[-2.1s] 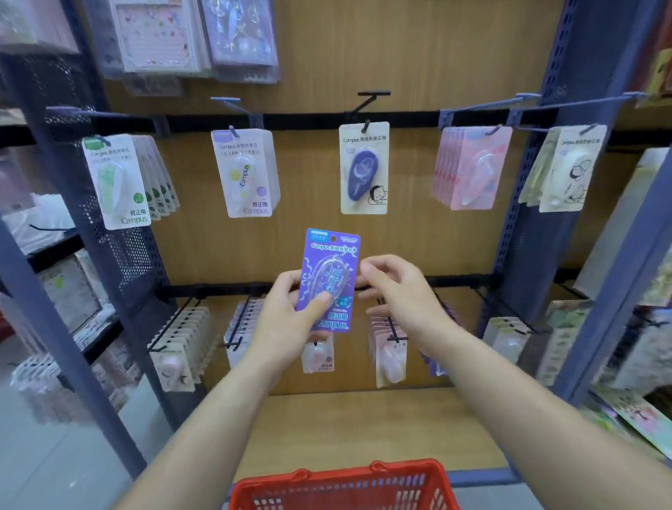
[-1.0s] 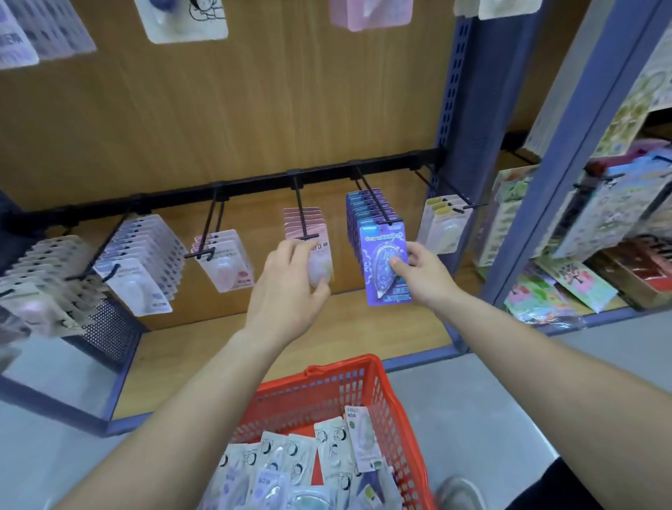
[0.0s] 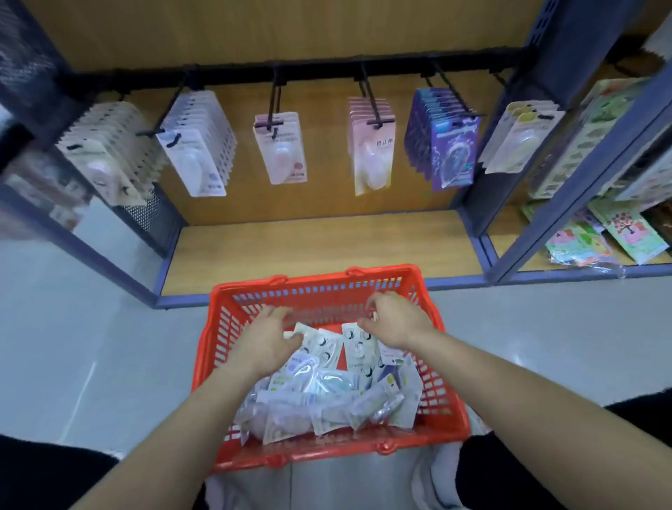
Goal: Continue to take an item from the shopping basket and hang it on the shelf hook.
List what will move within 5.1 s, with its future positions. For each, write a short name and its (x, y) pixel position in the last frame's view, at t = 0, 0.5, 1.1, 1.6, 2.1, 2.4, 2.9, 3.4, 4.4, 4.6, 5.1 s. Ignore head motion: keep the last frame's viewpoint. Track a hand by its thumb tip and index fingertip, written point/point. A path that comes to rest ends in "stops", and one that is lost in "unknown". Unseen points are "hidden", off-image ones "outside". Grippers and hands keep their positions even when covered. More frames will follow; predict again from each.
white cartoon correction tape pack: hidden (322, 345) (324, 345) (330, 339) (317, 322) (323, 310) (385, 362) (390, 369) (347, 324) (335, 322) (324, 335)
white cartoon correction tape pack: hidden hidden hidden hidden hidden hidden (358, 344) (365, 341) (302, 321) (284, 322) (288, 326)
left hand: (299, 336)/(289, 312) (296, 360)/(282, 339) (306, 345)/(292, 337) (298, 343)/(296, 336) (319, 333)/(315, 321) (326, 326)/(323, 310) (346, 351)/(336, 342) (380, 345)/(362, 340) (294, 306)/(303, 298) (273, 298)/(286, 293) (329, 358)/(299, 310)
right hand: (358, 320)/(371, 309) (326, 358)/(339, 349) (332, 354)/(339, 338) (336, 343)/(343, 332) (323, 326)/(332, 314) (329, 312)/(328, 306) (388, 353)/(391, 350) (394, 363)/(399, 357) (354, 315)/(342, 303) (345, 312)/(331, 301) (329, 327)/(321, 314)

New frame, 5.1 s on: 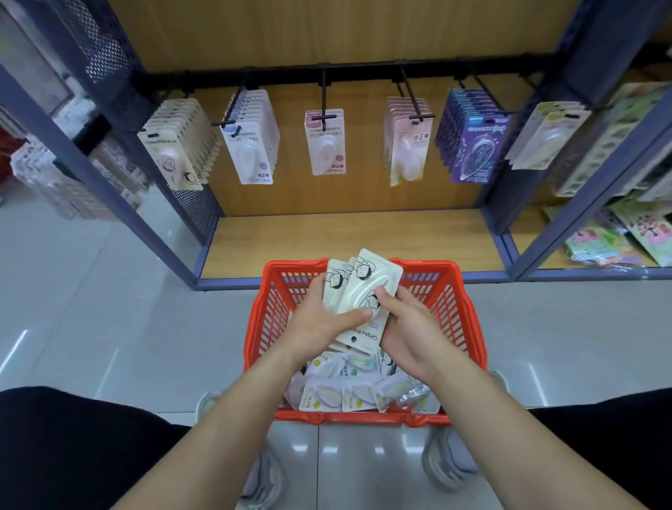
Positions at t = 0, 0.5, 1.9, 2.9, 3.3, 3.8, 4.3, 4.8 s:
white cartoon correction tape pack: (368, 300) (374, 335) (352, 282) (552, 81) outside outside outside outside
white cartoon correction tape pack: (338, 289) (356, 309) (323, 259) (455, 93) outside outside outside outside
left hand: (374, 316)/(344, 280) (370, 349)/(364, 297) (350, 261)/(301, 244) (475, 76)/(437, 38) outside outside outside outside
right hand: (372, 292)/(364, 284) (377, 336)/(358, 284) (345, 290)/(358, 263) (518, 98)/(528, 93) outside outside outside outside

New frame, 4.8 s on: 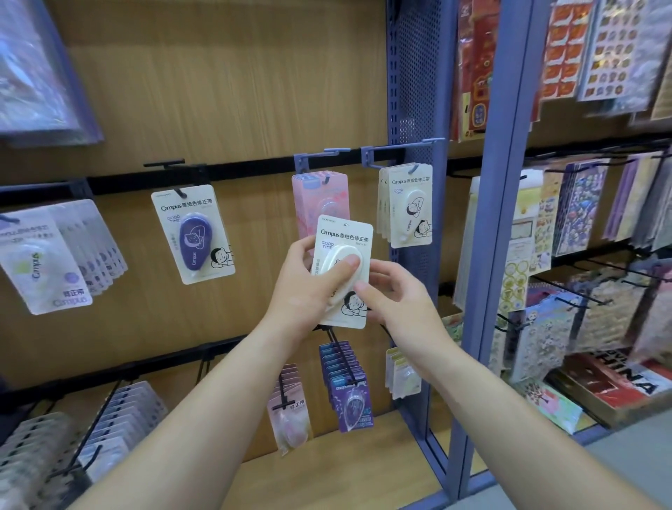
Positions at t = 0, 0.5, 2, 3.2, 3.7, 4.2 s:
white cartoon correction tape pack: (341, 271) (366, 256) (413, 203) hidden hidden hidden
white cartoon correction tape pack: hidden (330, 263) (348, 249) (410, 204) hidden hidden
white cartoon correction tape pack: hidden hidden hidden (369, 235) (415, 196) (415, 204)
left hand: (354, 258)/(326, 237) (350, 265)/(324, 237) (354, 244)/(332, 229) (369, 228)/(362, 220) (417, 191)/(411, 185) (415, 196)/(409, 198)
right hand: (355, 280)/(356, 261) (367, 269)/(378, 256) (372, 249)/(368, 239) (420, 214)/(435, 204) (454, 252)/(460, 244) (446, 254)/(452, 244)

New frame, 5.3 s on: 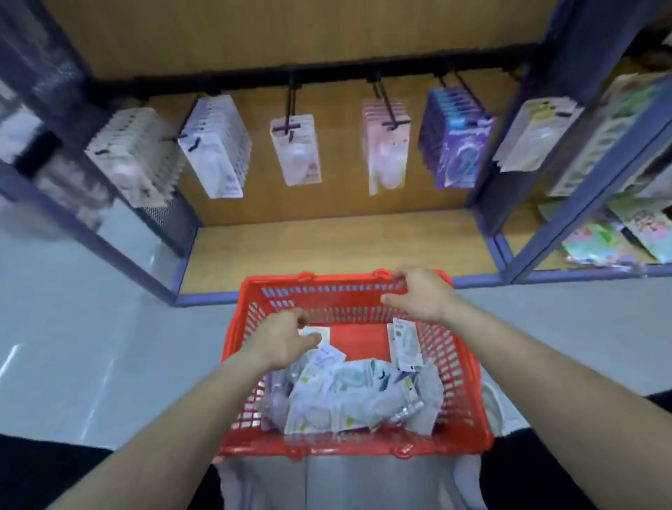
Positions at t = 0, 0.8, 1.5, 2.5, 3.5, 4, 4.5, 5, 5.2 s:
lavender-label correction tape pack: hidden (325, 361) (346, 340) (339, 331) (355, 330) (326, 360) (322, 368) (322, 374) (320, 368)
lavender-label correction tape pack: hidden hidden (316, 342) (306, 348) (312, 359) (306, 371) (305, 369) stops
yellow-label correction tape pack: hidden (314, 382) (337, 365) (337, 351) (363, 353) (331, 377) (331, 383) (359, 370) (353, 365)
yellow-label correction tape pack: hidden hidden hidden (309, 319) (310, 323) (319, 335) (319, 335) (319, 335) (311, 328)
left hand: (318, 338)/(308, 326) (298, 385)/(289, 365) (317, 361)/(310, 346) (294, 350)/(298, 340) (297, 363)/(304, 351) (303, 379)/(309, 361) (322, 364)/(311, 356) (312, 364)/(307, 356) (312, 361)/(305, 351)
right hand: (380, 300)/(393, 283) (321, 384)/(340, 356) (350, 353)/(357, 338) (348, 338)/(347, 324) (365, 332)/(359, 325) (334, 363)/(333, 361) (338, 369)/(339, 362) (364, 354)/(360, 345) (321, 354)/(329, 346)

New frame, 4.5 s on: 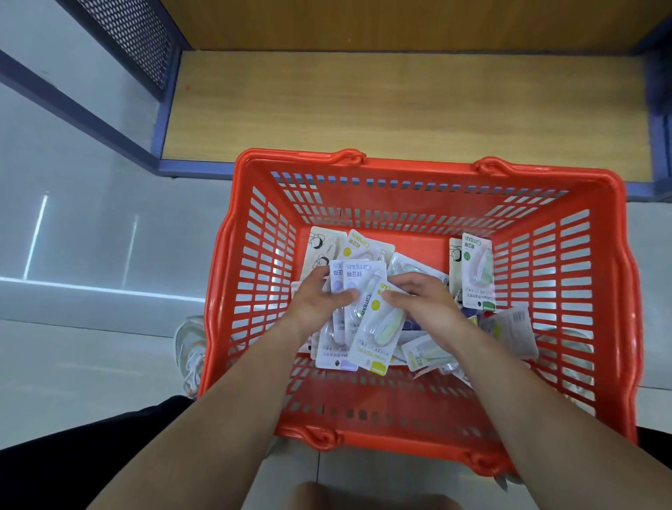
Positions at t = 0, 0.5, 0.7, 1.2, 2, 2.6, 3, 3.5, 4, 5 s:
lavender-label correction tape pack: (361, 289) (359, 296) (359, 290) (392, 282) (380, 309) (398, 280) (390, 279) (381, 296) (391, 305) (382, 285)
lavender-label correction tape pack: (337, 289) (330, 286) (329, 287) (366, 277) (349, 310) (372, 274) (363, 273) (357, 273) (368, 266) hidden
lavender-label correction tape pack: (334, 347) (334, 347) (334, 347) (343, 331) (337, 318) (355, 274) (349, 276) (342, 271) hidden hidden
yellow-label correction tape pack: (380, 327) (422, 311) (448, 331) stops
yellow-label correction tape pack: (365, 250) (365, 250) (352, 235) (340, 262) (332, 248) (336, 278) hidden hidden hidden hidden
left hand: (364, 288)/(347, 270) (348, 283)/(340, 268) (348, 280)/(339, 261) (338, 287)/(332, 282) (338, 286)/(340, 260) (345, 273)/(344, 259) (355, 265)/(353, 265) (382, 313)/(366, 276) (386, 323)/(377, 256) (379, 280)/(350, 226)
right hand: (382, 293)/(385, 284) (421, 276)/(416, 263) (364, 274)/(375, 260) (384, 274)/(393, 264) (372, 304)/(366, 280) (397, 275)/(388, 261) (388, 276)/(384, 263) (376, 292)/(396, 241) (395, 319)/(377, 272) (380, 301)/(401, 259)

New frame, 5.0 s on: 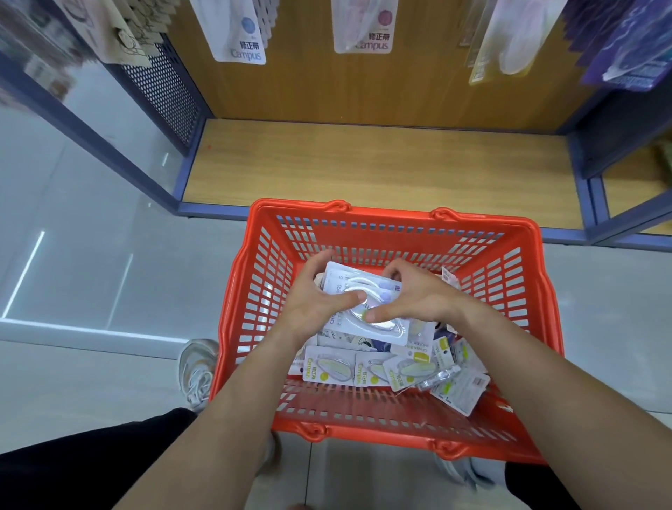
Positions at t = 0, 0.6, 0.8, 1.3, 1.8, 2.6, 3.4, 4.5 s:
lavender-label correction tape pack: (364, 303) (362, 289) (361, 282) (357, 245) (362, 178) hidden hidden hidden
lavender-label correction tape pack: hidden hidden hidden (313, 207) (273, 133) outside hidden hidden
left hand: (362, 298)/(339, 256) (368, 273)/(327, 238) (358, 257)/(332, 243) (347, 206)/(316, 180) (340, 115)/(290, 69) unknown
right hand: (362, 314)/(380, 283) (354, 300)/(362, 269) (353, 287)/(362, 262) (354, 223)/(351, 208) (366, 150)/(377, 149) unknown

